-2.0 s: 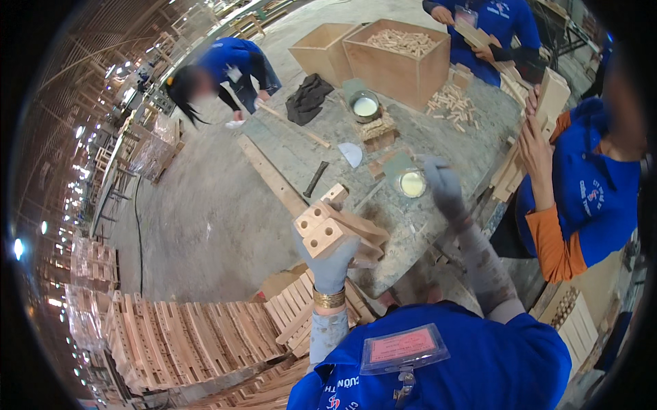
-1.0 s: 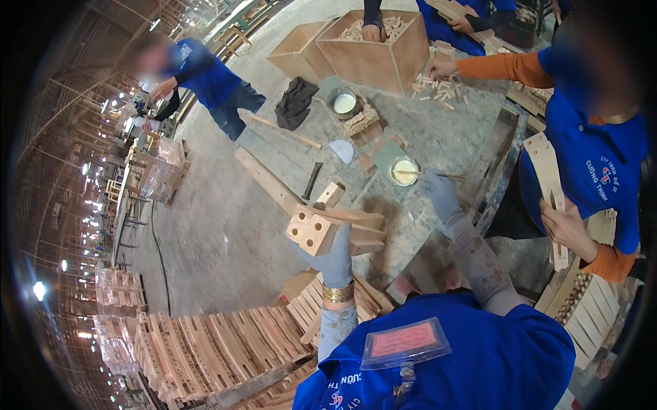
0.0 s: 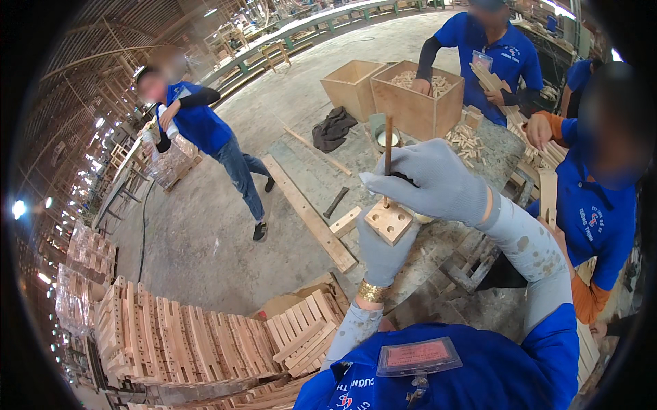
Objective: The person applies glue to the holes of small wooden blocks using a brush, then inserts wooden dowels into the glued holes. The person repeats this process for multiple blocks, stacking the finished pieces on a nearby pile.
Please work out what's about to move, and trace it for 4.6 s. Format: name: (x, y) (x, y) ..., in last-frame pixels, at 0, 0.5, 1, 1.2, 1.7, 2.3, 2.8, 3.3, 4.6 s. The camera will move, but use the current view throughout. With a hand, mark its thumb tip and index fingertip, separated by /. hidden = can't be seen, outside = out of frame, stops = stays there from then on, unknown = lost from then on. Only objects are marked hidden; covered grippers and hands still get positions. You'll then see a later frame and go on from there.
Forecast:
bundle of drilled wooden pieces: (389, 221) (394, 220) (397, 219) (398, 220) (398, 225) (385, 222) (374, 230) (384, 222) (394, 218)
long thin glue brush: (388, 159) (379, 149) (401, 139) (388, 150) (375, 162) (445, 174) (432, 202) (462, 155) (425, 165)
left hand: (417, 225)/(381, 207) (420, 225)/(384, 207) (423, 225)/(387, 206) (423, 225)/(387, 206) (426, 225)/(390, 205) (412, 228)/(376, 207) (402, 234)/(364, 214) (411, 230)/(375, 209) (421, 224)/(385, 205)
right hand: (374, 184)/(390, 181) (377, 177)/(399, 175) (386, 164)/(403, 163) (378, 178)/(400, 177) (373, 193)/(393, 189) (437, 179)/(442, 184) (427, 205)/(431, 208) (461, 150)/(453, 159) (403, 192)/(412, 190)

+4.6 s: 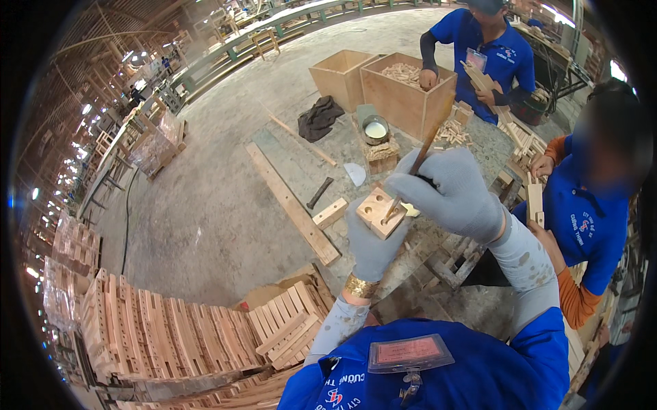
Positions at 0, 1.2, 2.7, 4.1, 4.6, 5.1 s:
bundle of drilled wooden pieces: (381, 212) (368, 227) (335, 233) (310, 250) (315, 252) (314, 255)
long thin glue brush: (419, 159) (415, 190) (433, 212) (441, 202) (453, 211) (452, 217)
left hand: (408, 220)/(372, 199) (398, 234)/(361, 211) (325, 238)/(316, 224) (278, 245)/(270, 246) stops
right hand: (395, 187)/(403, 185) (412, 192)/(417, 195) (426, 209)/(421, 214) (447, 197)/(432, 199) (440, 210)/(432, 210) (427, 220)/(425, 219)

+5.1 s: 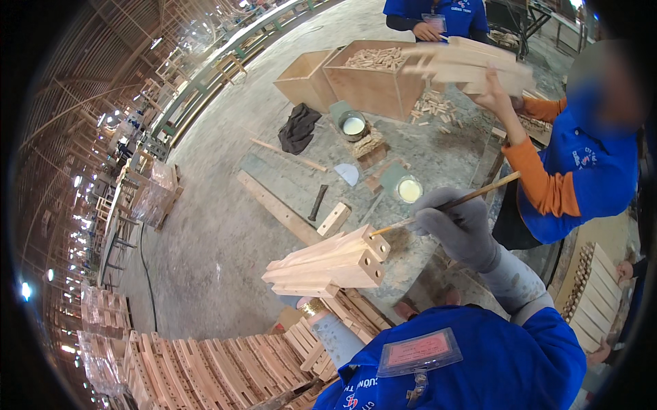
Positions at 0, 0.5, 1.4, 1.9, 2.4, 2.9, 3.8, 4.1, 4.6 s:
bundle of drilled wooden pieces: (328, 264) (327, 260) (324, 259) (324, 254) (319, 261) (315, 260) (324, 252) stops
long thin glue brush: (447, 205) (449, 192) (444, 205) (446, 194) (421, 187) (436, 191) (422, 194) (424, 197) (438, 191)
right hand: (420, 216)/(418, 214) (436, 194)/(428, 203) (419, 214)/(416, 218) (435, 193)/(428, 198) (417, 188)/(424, 192) (437, 185)/(431, 190) (404, 203)/(397, 207) (409, 205)/(401, 208) (435, 185)/(422, 196)

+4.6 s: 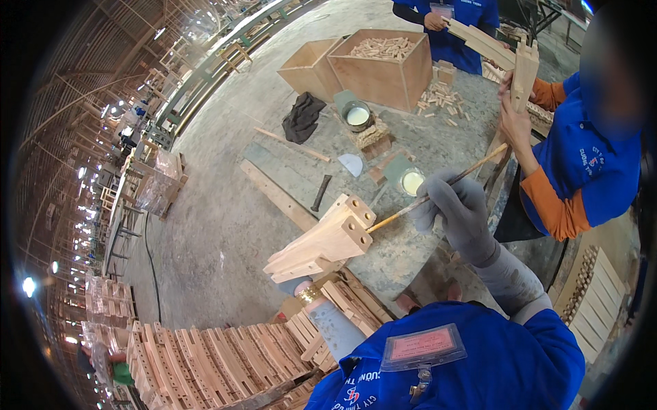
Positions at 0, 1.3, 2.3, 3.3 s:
bundle of drilled wooden pieces: (321, 244) (326, 241) (324, 242) (338, 223)
long thin glue brush: (438, 190) (442, 170) (435, 187) (485, 170)
left hand: (291, 253)/(283, 255) (302, 258)/(286, 261) (294, 255)/(286, 260) (303, 232)/(294, 236)
right hand: (435, 183)/(421, 194) (442, 166)/(429, 172) (426, 190)/(415, 198) (471, 171)/(464, 175)

